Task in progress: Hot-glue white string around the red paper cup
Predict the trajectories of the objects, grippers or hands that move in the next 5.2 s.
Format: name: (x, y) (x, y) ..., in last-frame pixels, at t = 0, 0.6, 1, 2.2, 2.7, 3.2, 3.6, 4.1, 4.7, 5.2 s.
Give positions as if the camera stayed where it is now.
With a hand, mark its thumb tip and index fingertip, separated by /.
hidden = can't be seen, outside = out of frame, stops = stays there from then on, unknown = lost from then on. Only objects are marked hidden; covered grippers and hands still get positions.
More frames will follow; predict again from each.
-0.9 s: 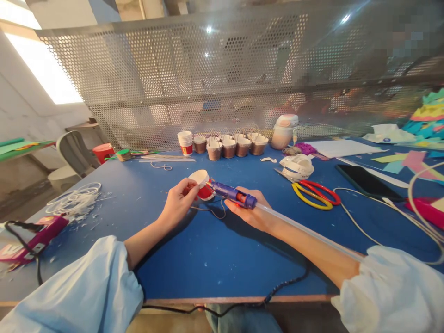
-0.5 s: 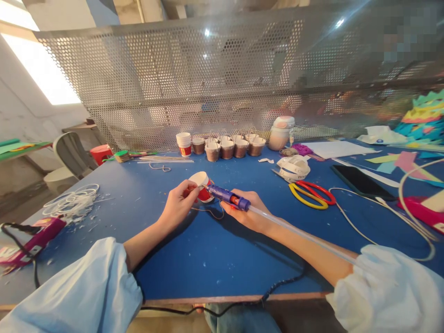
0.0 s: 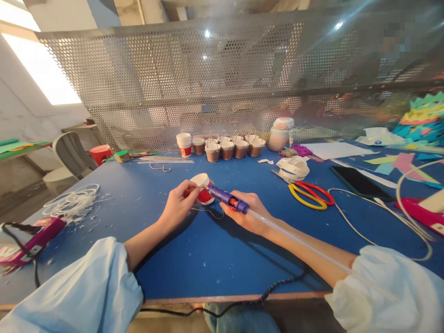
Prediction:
red paper cup: (203, 189) (204, 191) (205, 192) (206, 192) (207, 193) (202, 189) (214, 198) (215, 200) stops
purple hot glue gun: (228, 199) (230, 197) (233, 194) (234, 193) (244, 179) stops
thin white string: (216, 215) (216, 216) (215, 216) (215, 215) (216, 215) (216, 215) (218, 218) (217, 204) stops
left hand: (202, 188)/(199, 193) (200, 189)/(198, 193) (199, 189)/(197, 194) (200, 189)/(198, 195) (201, 190)/(199, 196) (198, 187)/(198, 190) (209, 199)/(209, 204) (211, 204)/(210, 211) (212, 206)/(213, 213) (213, 206)/(214, 214)
right hand: (223, 205)/(228, 208) (224, 203)/(231, 209) (225, 200)/(232, 207) (226, 198)/(233, 207) (237, 182)/(239, 184) (248, 185)/(270, 199) (222, 204)/(222, 203) (223, 203)/(227, 210) (229, 202)/(229, 209) (228, 200)/(229, 207)

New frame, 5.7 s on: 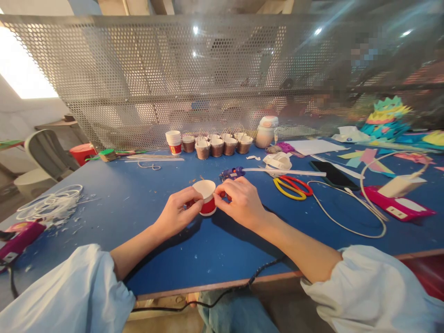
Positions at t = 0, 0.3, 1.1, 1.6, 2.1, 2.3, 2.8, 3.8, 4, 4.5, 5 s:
red paper cup: (206, 197) (205, 198) (205, 194) (205, 194) (201, 194) (196, 191) (189, 181) (187, 180) (189, 180) (189, 181) (195, 186)
purple hot glue gun: (233, 174) (233, 174) (233, 174) (233, 174) (233, 174) (233, 174) (233, 174) (233, 174) (233, 174) (233, 174) (234, 193)
thin white string: (209, 200) (209, 200) (208, 211) stops
left hand: (200, 201)/(201, 208) (198, 199)/(196, 207) (200, 199)/(202, 203) (201, 201)/(203, 206) (191, 193)/(199, 197) (187, 190)/(196, 191) (189, 187)/(188, 185) (187, 185)/(185, 183) (187, 186)/(190, 181) (190, 185)/(194, 181) (195, 190)/(196, 194)
right hand: (219, 191)/(218, 197) (218, 190)/(219, 196) (217, 194)/(217, 199) (218, 193)/(219, 198) (219, 190)/(218, 194) (219, 190)/(218, 194) (211, 195)/(214, 199) (229, 201)/(236, 205) (244, 185)/(257, 193) (230, 177)/(233, 183) (229, 200)/(236, 205)

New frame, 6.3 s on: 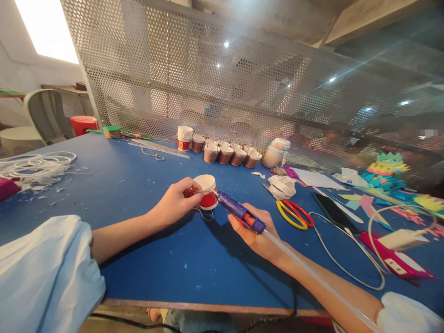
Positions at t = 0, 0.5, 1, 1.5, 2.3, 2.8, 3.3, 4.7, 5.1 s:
red paper cup: (205, 191) (207, 193) (209, 195) (209, 195) (207, 189) (202, 185) (216, 201) (216, 202) (217, 207)
purple hot glue gun: (240, 212) (244, 210) (248, 207) (248, 210) (247, 188) stops
thin white string: (206, 216) (207, 217) (207, 217) (207, 217) (208, 216) (206, 216) (218, 206) (220, 210) (225, 217)
left hand: (205, 194)/(200, 196) (209, 193)/(200, 197) (207, 193)/(199, 196) (208, 193)/(200, 197) (207, 190)/(198, 193) (203, 187)/(198, 190) (213, 208)/(214, 212) (211, 211)/(211, 215) (203, 212)/(208, 216)
right hand: (232, 217)/(236, 223) (234, 215)/(239, 222) (236, 212)/(244, 224) (236, 214)/(243, 226) (241, 188)/(242, 197) (231, 207)/(234, 212) (226, 206)/(226, 212) (230, 204)/(231, 212) (236, 207)/(231, 203)

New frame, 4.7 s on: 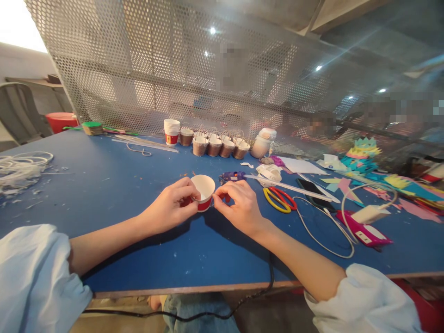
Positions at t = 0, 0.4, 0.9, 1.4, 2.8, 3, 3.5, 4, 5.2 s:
red paper cup: (203, 192) (204, 197) (200, 191) (198, 189) (201, 192) (198, 188) (193, 184) (188, 180) (191, 184)
purple hot glue gun: (233, 178) (233, 178) (233, 178) (233, 178) (233, 178) (233, 178) (234, 179) (233, 178) (223, 195)
left hand: (199, 201)/(199, 205) (191, 202)/(195, 207) (188, 193)/(200, 186) (195, 199)/(197, 203) (197, 202)/(200, 203) (193, 198)/(196, 197) (194, 189)/(189, 193) (185, 184)/(183, 186) (190, 184)/(186, 187)
right hand: (216, 193)/(218, 200) (222, 195)/(217, 193) (216, 199)/(209, 195) (210, 204)/(207, 194) (209, 206)/(212, 213) (216, 206)/(218, 209) (234, 186)/(240, 191) (226, 185)/(226, 189) (219, 201)/(223, 207)

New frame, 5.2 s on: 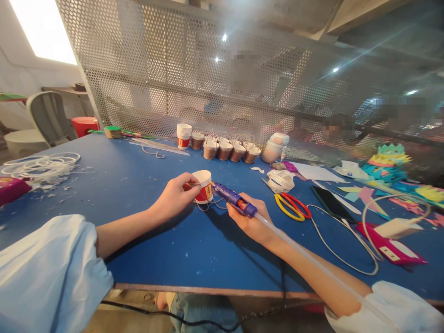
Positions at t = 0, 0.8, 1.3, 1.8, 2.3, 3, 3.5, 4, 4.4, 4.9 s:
purple hot glue gun: (234, 200) (240, 198) (242, 196) (235, 204) (237, 203) (234, 208) (238, 201) (242, 195) (246, 192) (243, 184)
right hand: (230, 205)/(234, 211) (231, 202)/(235, 210) (231, 200)/(237, 209) (228, 208)/(232, 214) (230, 207)/(233, 212) (229, 211)/(230, 214) (233, 205)/(235, 208) (232, 200)/(238, 208) (234, 198)/(243, 211) (237, 185)/(237, 189)

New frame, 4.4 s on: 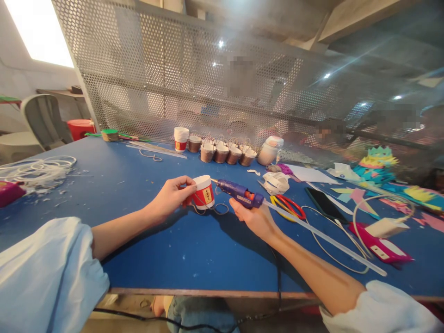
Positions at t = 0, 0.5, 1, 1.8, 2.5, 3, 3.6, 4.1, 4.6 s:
thin white string: (212, 209) (212, 207) (208, 207) (201, 209) (202, 209) (202, 209) (200, 210) (202, 197) (202, 198)
left hand: (199, 188)/(195, 192) (199, 187)/(196, 190) (197, 185)/(195, 188) (199, 189)/(198, 195) (201, 191)/(202, 195) (195, 196)/(201, 199) (193, 197)/(199, 201) (201, 203)/(205, 201) (198, 199)/(201, 203)
right hand: (230, 199)/(239, 212) (234, 187)/(234, 191) (247, 201)/(261, 214) (207, 190)/(206, 195) (212, 188)/(213, 193) (212, 190)/(212, 195) (212, 195)/(212, 202) (207, 198)/(205, 204) (204, 200)/(202, 205)

